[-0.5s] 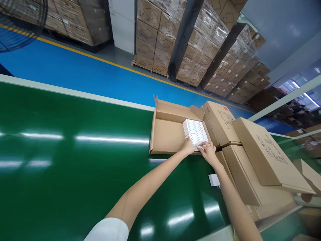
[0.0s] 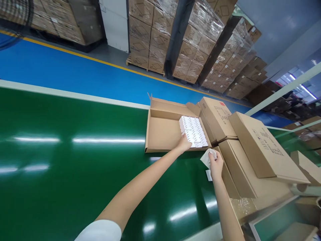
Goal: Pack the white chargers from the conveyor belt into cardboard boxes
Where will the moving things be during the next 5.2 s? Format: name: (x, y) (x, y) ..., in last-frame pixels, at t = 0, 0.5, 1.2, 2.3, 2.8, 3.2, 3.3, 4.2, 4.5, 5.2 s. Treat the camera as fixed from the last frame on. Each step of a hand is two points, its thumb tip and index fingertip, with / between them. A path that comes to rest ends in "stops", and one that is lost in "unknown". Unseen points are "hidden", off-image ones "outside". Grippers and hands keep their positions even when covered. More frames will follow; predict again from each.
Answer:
white wiping cloth: (208, 157) (196, 144) hidden (199, 155) (199, 158) (197, 156) (199, 156) (199, 155) (197, 153) (200, 156)
right hand: (210, 152)/(210, 150) (199, 146)/(194, 143) (199, 146)/(193, 146) (199, 148)/(195, 146) (196, 146)/(194, 146) (196, 145)/(193, 143) (198, 144)/(197, 143) (195, 144)/(194, 146) (198, 145)/(196, 146) (196, 144)/(194, 146)

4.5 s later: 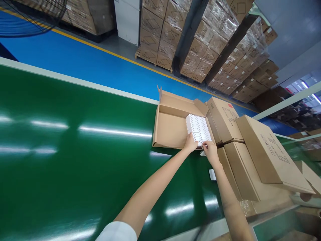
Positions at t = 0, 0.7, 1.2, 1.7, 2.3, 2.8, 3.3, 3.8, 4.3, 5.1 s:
white wiping cloth: (203, 153) (205, 155) (205, 154) (205, 156) (203, 154) (205, 156) (205, 154) (204, 154) (205, 152) (212, 206)
left hand: (197, 143)/(196, 133) (198, 143)/(197, 133) (197, 143)/(196, 133) (199, 142)/(196, 132) (200, 142)/(196, 132) (200, 142)/(196, 132) (199, 142)/(197, 132) (200, 142)/(196, 132) (199, 142)/(196, 133) (201, 146)/(198, 143)
right hand: (204, 145)/(202, 146) (202, 144)/(199, 146) (201, 142)/(199, 145) (201, 143)/(200, 146) (201, 142)/(200, 147) (202, 143)/(200, 147) (203, 144)/(201, 146) (201, 142)/(201, 144) (208, 146)/(207, 147) (216, 198)/(210, 196)

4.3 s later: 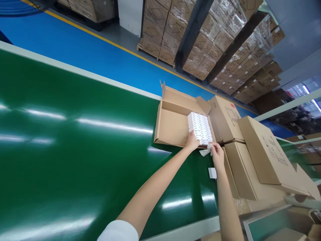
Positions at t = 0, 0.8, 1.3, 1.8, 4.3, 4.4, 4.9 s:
white wiping cloth: (206, 151) (210, 203) (210, 205) outside outside outside outside
white charger: hidden (198, 140) (208, 162) outside outside outside outside
left hand: (200, 141)/(198, 131) (202, 144)/(199, 141) (205, 154)/(200, 157) outside outside outside outside
right hand: (210, 145)/(208, 146) (214, 195)/(209, 193) (217, 197)/(212, 194) outside outside outside outside

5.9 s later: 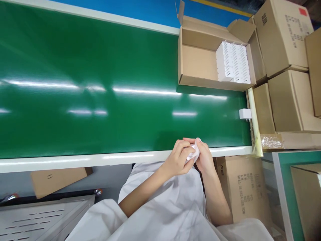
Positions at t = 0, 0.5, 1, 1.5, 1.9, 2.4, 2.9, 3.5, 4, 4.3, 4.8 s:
white wiping cloth: (196, 149) (210, 157) (211, 167) (228, 141) (226, 139) (224, 139) (226, 142) (228, 142) (226, 143) stops
white charger: (191, 153) (190, 148) (202, 153) (245, 69) (236, 74) (233, 76) (233, 78) hidden hidden hidden hidden
white charger: (245, 114) (245, 114) (245, 114) (245, 114) (245, 114) (245, 114) (245, 115) (236, 111) (224, 95) (207, 51) (202, 73)
left hand: (193, 155)/(194, 151) (185, 132)/(196, 138) (205, 148)/(202, 139) (241, 76)/(246, 70) (232, 80)/(237, 75) (230, 81)/(237, 70) (247, 117)/(248, 110) (234, 100)/(259, 100) (231, 98)/(233, 88) (207, 56)/(210, 45) (199, 75)/(202, 71)
right hand: (196, 138)/(185, 140) (227, 143)/(217, 142) (215, 162)/(210, 146) (239, 133)/(238, 128) (233, 130)/(230, 127) (232, 130)/(227, 127) (236, 135)/(233, 132) (238, 135)/(238, 133) (236, 135)/(237, 133) (236, 134)/(234, 132) (235, 134)/(233, 132)

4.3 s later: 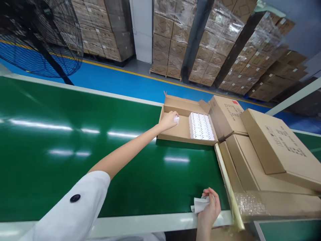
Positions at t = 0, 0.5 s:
white charger: (177, 120) (177, 131)
left hand: (176, 123)/(178, 117) (174, 133)/(177, 130)

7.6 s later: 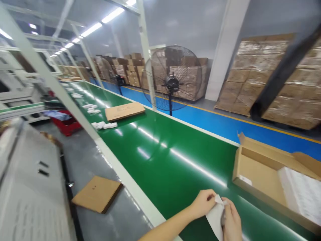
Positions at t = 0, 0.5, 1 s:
white wiping cloth: (216, 216) (218, 217) (219, 222)
right hand: (224, 202)/(221, 200) (226, 205)/(221, 203) (228, 210)/(226, 209)

